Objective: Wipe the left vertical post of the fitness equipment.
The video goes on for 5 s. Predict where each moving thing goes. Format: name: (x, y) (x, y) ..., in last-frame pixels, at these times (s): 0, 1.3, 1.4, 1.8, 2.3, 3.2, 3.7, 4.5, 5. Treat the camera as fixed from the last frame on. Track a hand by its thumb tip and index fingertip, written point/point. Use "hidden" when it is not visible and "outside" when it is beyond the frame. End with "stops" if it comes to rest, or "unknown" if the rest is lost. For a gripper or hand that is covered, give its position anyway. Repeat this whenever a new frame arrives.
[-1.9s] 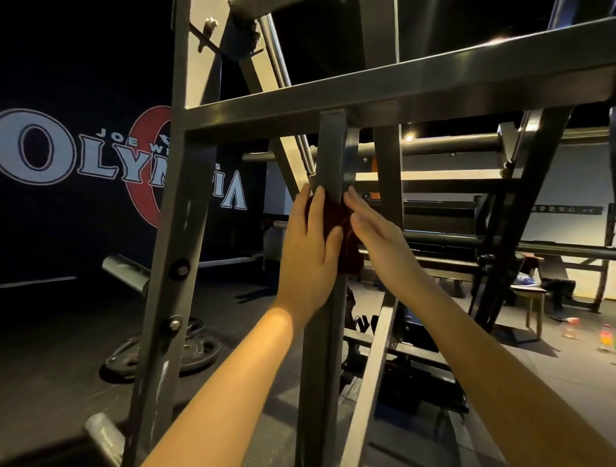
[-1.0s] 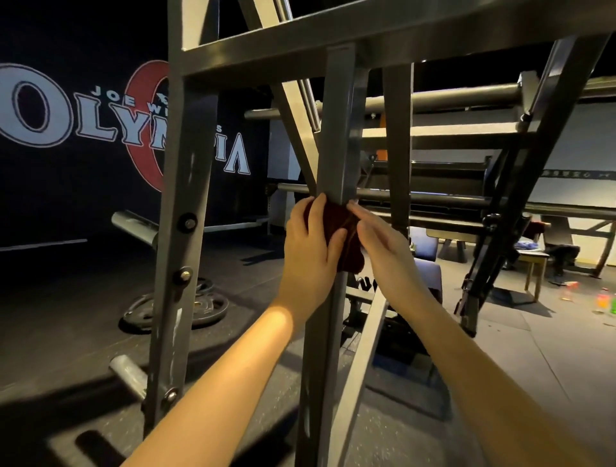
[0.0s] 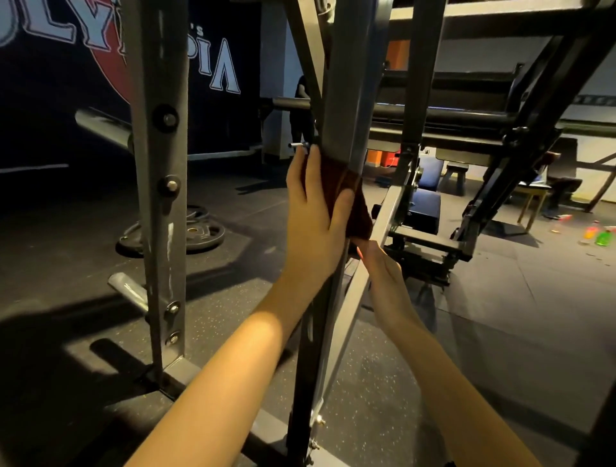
dark red cloth: (343, 197) (333, 238) (328, 271) (331, 252) (324, 283) (315, 309) (316, 321) (314, 334) (312, 333)
left hand: (352, 188)/(315, 147) (347, 240)/(308, 191) (341, 275)/(311, 229) (337, 250)/(300, 211) (332, 282)/(299, 247) (325, 301)/(307, 270) (327, 313)/(303, 285) (318, 331)/(297, 301) (309, 320)/(305, 297)
right hand: (365, 242)/(343, 233) (360, 251)/(343, 231) (358, 250)/(336, 236) (357, 255)/(343, 231) (347, 270)/(342, 240) (338, 295)/(338, 262) (340, 297)/(339, 265) (337, 300)/(337, 268) (333, 301)/(336, 266)

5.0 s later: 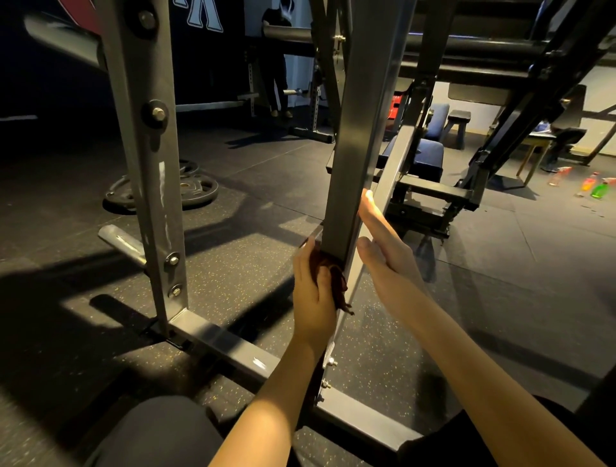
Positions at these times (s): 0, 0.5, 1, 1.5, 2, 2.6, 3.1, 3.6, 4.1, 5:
dark red cloth: (330, 275) (329, 271) (327, 280) (329, 271) (335, 246) (330, 267) (332, 256) (331, 281) (352, 282) (343, 293)
left hand: (326, 261)/(320, 239) (327, 257)/(321, 241) (332, 270)/(316, 251) (334, 264)/(320, 242) (335, 236)/(323, 214) (339, 259)/(326, 235) (345, 248)/(326, 219) (329, 261)/(306, 243) (363, 297)/(339, 246) (332, 275)/(330, 231)
right hand: (358, 238)/(360, 200) (354, 256)/(356, 218) (352, 250)/(354, 217) (355, 255)/(357, 221) (359, 254)/(355, 219) (358, 254)/(356, 218) (357, 253)/(358, 219) (354, 256)/(356, 218) (360, 275)/(348, 276) (353, 270)/(353, 263)

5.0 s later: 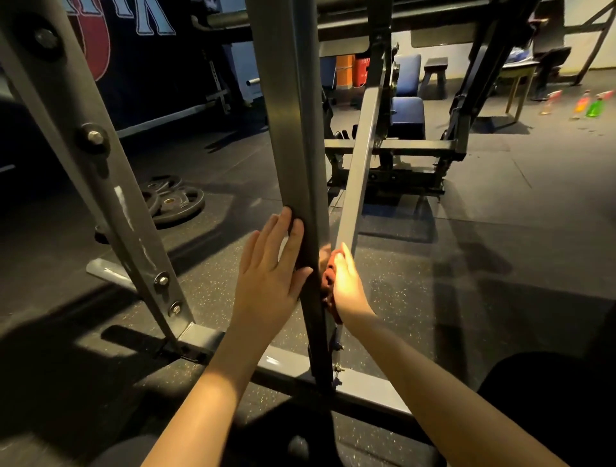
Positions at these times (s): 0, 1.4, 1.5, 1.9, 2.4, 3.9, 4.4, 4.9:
dark red cloth: (331, 277) (330, 309) (330, 314) (336, 312) (334, 314) (333, 331) (332, 299) (335, 257)
right hand: (335, 253)/(336, 245) (329, 303)/(335, 292) (332, 306)/(340, 298) (333, 303)/(332, 298) (340, 305)/(335, 302) (331, 329)/(328, 326) (330, 297)/(327, 290) (336, 259)/(329, 249)

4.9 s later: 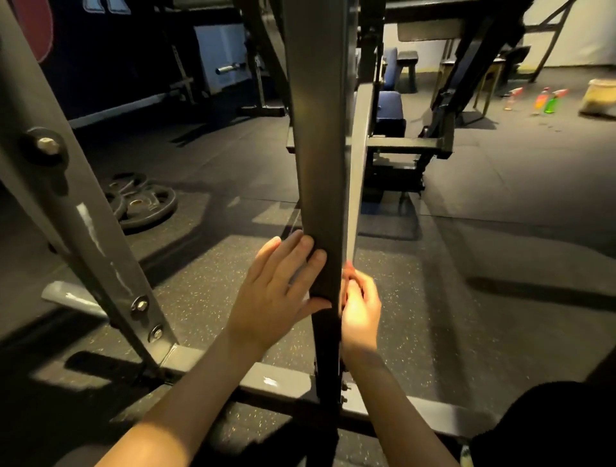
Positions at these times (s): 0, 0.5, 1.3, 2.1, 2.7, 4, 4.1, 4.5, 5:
dark red cloth: (346, 277) (353, 298) (342, 341) (342, 351) (332, 371) (330, 260) (312, 250) (298, 213) (285, 179)
left hand: (327, 291)/(321, 241) (332, 294)/(327, 244) (303, 279)/(314, 232) (315, 288)/(320, 236) (319, 289)/(320, 238) (292, 266)/(315, 233) (296, 260)/(306, 243) (291, 193)/(296, 193) (270, 193)/(294, 160)
right hand: (348, 278)/(340, 269) (352, 300)/(347, 291) (331, 351)/(335, 341) (321, 359)/(327, 352) (308, 379)/(317, 373) (317, 274)/(338, 255) (305, 272)/(325, 246) (296, 221)/(308, 190) (289, 203)/(297, 176)

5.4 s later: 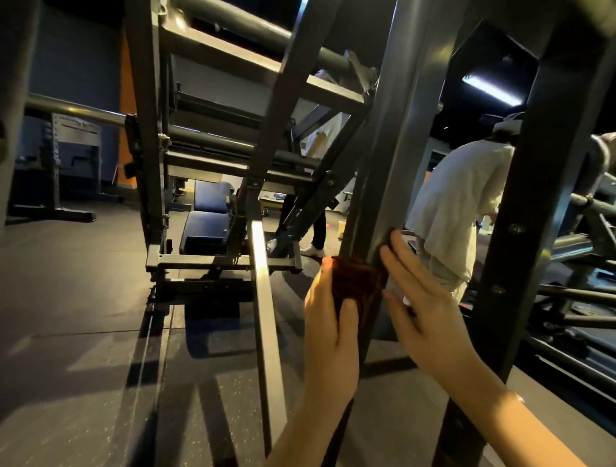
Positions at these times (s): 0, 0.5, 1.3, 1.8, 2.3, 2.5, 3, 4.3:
dark red cloth: (354, 283) (348, 280) (406, 54) (407, 48) outside (411, 14) (403, 31) (413, 59)
left hand: (354, 292)/(337, 259) (368, 290)/(346, 261) (414, 63)/(417, 30) (417, 48)/(408, 24) outside (422, 19)/(411, 9) (411, 41)/(403, 26) (414, 66)/(412, 27)
right hand: (386, 286)/(386, 240) (401, 212)/(399, 165) (421, 139)/(423, 88) (421, 138)/(432, 80) (430, 132)/(422, 85) (422, 136)/(420, 86) (417, 142)/(421, 86) (418, 144)/(425, 86)

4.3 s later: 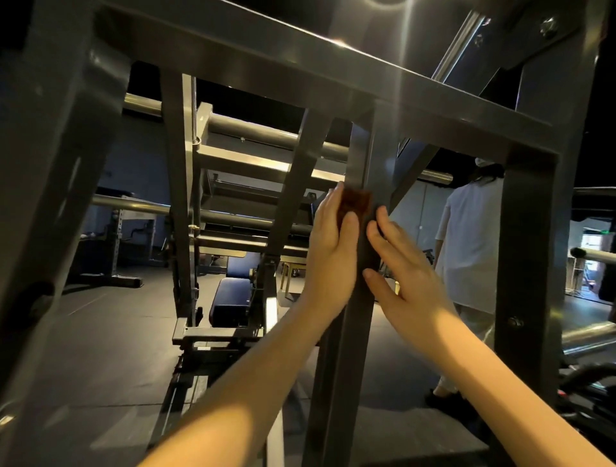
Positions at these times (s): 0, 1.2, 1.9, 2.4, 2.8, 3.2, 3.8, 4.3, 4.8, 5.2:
dark red cloth: (353, 205) (332, 280) (340, 266) (335, 311) (335, 333) (336, 328) (322, 369) (310, 412) (304, 433) (309, 423)
left hand: (353, 211)/(350, 182) (332, 287)/(330, 264) (337, 272)/(336, 248) (334, 318)/(331, 293) (334, 343)/(326, 314) (334, 341)/(326, 310) (320, 380)/(327, 363) (314, 421)/(323, 405) (308, 440)/(317, 427) (312, 429)/(323, 412)
right hand: (369, 267)/(373, 217) (363, 282)/(374, 222) (363, 298)/(371, 243) (360, 304)/(365, 252) (360, 368)/(364, 315) (345, 420)/(359, 353) (343, 418)/(357, 354) (343, 418)/(356, 359) (345, 432)/(354, 368) (343, 442)/(350, 384)

